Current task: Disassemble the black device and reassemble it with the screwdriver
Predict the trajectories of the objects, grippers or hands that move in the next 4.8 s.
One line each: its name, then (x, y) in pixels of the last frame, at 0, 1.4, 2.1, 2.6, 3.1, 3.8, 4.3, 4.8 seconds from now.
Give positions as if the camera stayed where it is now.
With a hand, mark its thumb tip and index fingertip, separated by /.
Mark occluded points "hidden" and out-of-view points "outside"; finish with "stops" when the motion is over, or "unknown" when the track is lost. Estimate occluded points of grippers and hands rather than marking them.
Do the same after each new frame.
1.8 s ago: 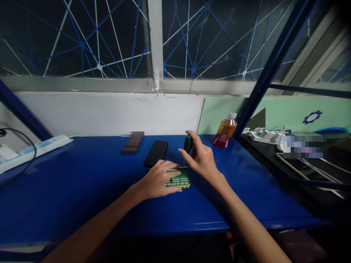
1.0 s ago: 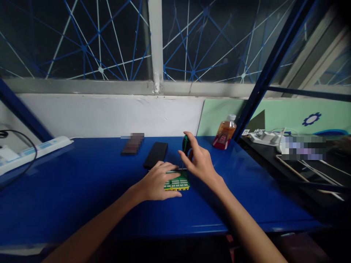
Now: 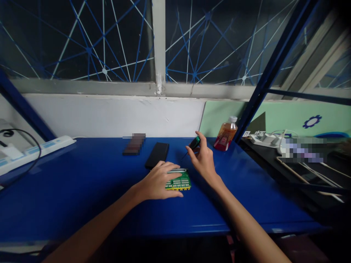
green and black screwdriver: (192, 148) (190, 147) (191, 147) (191, 147) (187, 148) (163, 151) stops
left hand: (183, 198)/(185, 175) (172, 164)/(171, 168) (171, 163)/(171, 167) (172, 165)/(171, 168) (170, 161)/(172, 163) (163, 167)/(165, 168) stops
right hand: (190, 148)/(196, 133) (189, 144)/(198, 131) (190, 144)/(200, 130) (188, 145)/(198, 131) (183, 148)/(191, 132) (160, 154)/(159, 136) (160, 153)/(155, 136) (160, 158)/(161, 135)

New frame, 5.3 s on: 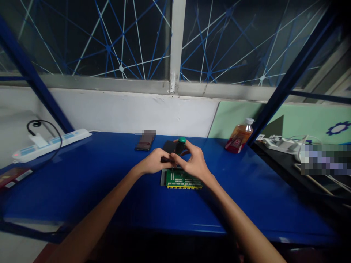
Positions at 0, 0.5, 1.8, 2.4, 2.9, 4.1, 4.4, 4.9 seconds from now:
right hand: (174, 154)/(174, 144) (173, 155)/(174, 147) (172, 155)/(177, 154) (173, 154)/(175, 151) (174, 154)/(175, 145) (175, 155)/(175, 140) stops

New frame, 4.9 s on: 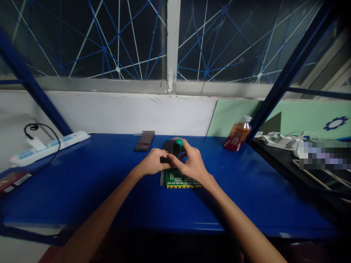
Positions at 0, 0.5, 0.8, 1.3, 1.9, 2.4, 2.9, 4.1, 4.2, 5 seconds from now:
green and black screwdriver: (177, 151) (174, 150) (175, 151) (186, 143) (207, 153) (207, 155) hidden (213, 155) stops
green circuit board with yellow ports on black base: (182, 179) (182, 179) (182, 179) (182, 179) (185, 177) (183, 170) (174, 153) (184, 162) (186, 160) (189, 159)
left hand: (174, 165)/(172, 166) (173, 163)/(175, 167) (173, 163)/(173, 168) (176, 164)/(179, 162) (189, 194)/(191, 173) (188, 181)/(189, 166) (176, 149)/(176, 149) (176, 148)/(179, 153) (175, 150)/(176, 150) (171, 161)/(169, 154)
right hand: (172, 156)/(172, 140) (172, 156)/(173, 140) (173, 156)/(173, 143) (181, 147)/(183, 138) (206, 156)/(207, 147) (203, 154)/(207, 145) (203, 146)/(207, 144) (181, 185)/(191, 142) (185, 182)/(194, 142) (188, 179)/(196, 143)

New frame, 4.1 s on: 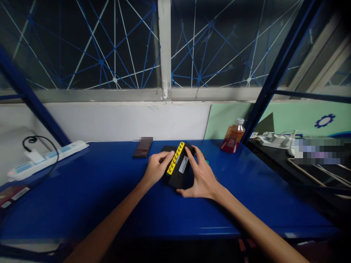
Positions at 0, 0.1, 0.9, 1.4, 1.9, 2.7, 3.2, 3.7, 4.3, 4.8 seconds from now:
green circuit board with yellow ports on black base: (182, 167) (184, 165) (187, 164) (183, 172) (177, 188) (176, 187) (176, 187) (176, 187) (178, 187) (174, 179)
black device cover: (167, 150) (167, 150) (168, 156) (170, 156) (169, 152) (170, 154) (171, 159) (173, 159) (179, 158) (179, 158)
left hand: (173, 153)/(176, 158) (172, 155)/(174, 155) (170, 167)/(167, 159) (168, 165)/(167, 161) (164, 158)/(165, 155) (162, 152)/(164, 151) (158, 155)/(162, 152) (169, 157)/(165, 158) (193, 189)/(180, 169) (181, 182)/(179, 168)
right hand: (180, 190)/(187, 147) (183, 187)/(190, 147) (187, 184)/(193, 148) (186, 196)/(186, 155) (184, 216)/(178, 171) (182, 154)/(181, 148) (182, 153)/(182, 151) (193, 162)/(193, 161) (193, 161)/(193, 162) (195, 165)/(193, 164)

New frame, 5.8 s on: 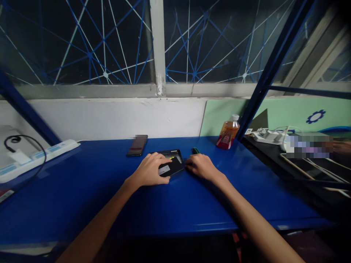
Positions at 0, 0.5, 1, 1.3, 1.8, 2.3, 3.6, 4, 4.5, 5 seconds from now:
green circuit board with yellow ports on black base: (165, 169) (164, 173) (163, 173) (162, 174) (159, 164) (163, 170) (166, 174) (167, 163) stops
left hand: (169, 178)/(173, 162) (168, 182)/(173, 166) (164, 182)/(172, 168) (163, 181)/(172, 167) (163, 172)/(167, 157) (165, 178)/(171, 164) (146, 187)/(148, 171) (150, 172)/(151, 157) (151, 172)/(151, 159) (154, 173)/(157, 155)
right hand: (189, 165)/(186, 166) (184, 168)/(180, 167) (183, 170)/(180, 172) (189, 165)/(185, 165) (179, 171)/(177, 170) (191, 162)/(187, 161) (180, 186)/(182, 165) (180, 171)/(183, 155) (179, 169)/(181, 153) (178, 169)/(180, 154)

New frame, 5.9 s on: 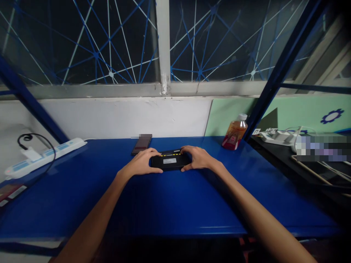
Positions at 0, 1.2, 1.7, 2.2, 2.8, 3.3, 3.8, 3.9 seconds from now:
left hand: (161, 171)/(162, 157) (168, 171)/(166, 158) (167, 171)/(165, 158) (169, 170)/(166, 157) (169, 170)/(168, 157) (156, 170)/(159, 151) stops

